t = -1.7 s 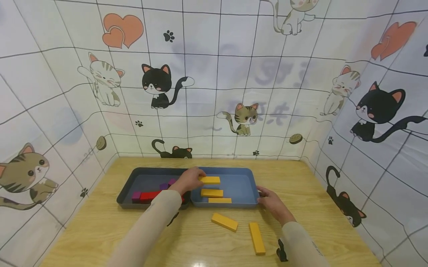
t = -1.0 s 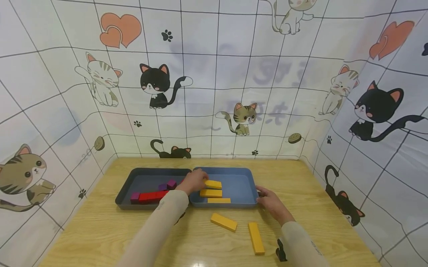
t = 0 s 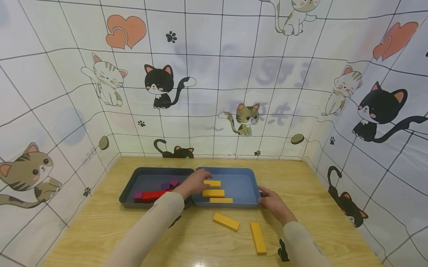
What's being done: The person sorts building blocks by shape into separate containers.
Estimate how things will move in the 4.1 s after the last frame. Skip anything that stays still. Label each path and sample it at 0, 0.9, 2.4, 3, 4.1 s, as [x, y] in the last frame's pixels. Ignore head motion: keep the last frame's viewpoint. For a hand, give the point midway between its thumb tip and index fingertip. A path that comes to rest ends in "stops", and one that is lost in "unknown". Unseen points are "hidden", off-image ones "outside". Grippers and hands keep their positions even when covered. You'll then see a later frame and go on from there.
left hand: [214, 183] [220, 203] [223, 225] [223, 225] [222, 219]

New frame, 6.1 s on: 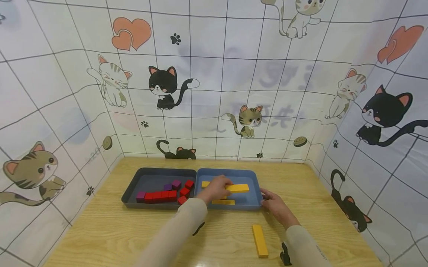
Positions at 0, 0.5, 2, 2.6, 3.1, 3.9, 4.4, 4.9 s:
left hand: [235, 190] [238, 192] [237, 193] [242, 194] [246, 203] [262, 232] [265, 237] [251, 233]

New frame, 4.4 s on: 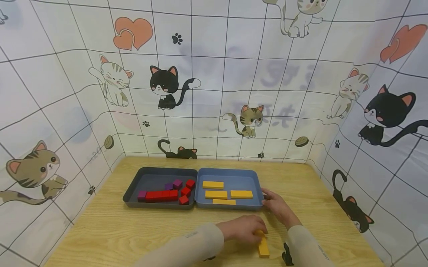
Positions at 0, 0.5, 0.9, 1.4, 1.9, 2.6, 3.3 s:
long yellow rectangular block: [262, 241] [254, 237] [250, 237] [248, 235] [245, 218] [242, 195] [248, 197]
left hand: [266, 237] [252, 233] [246, 235] [244, 233] [241, 218] [240, 197] [246, 197]

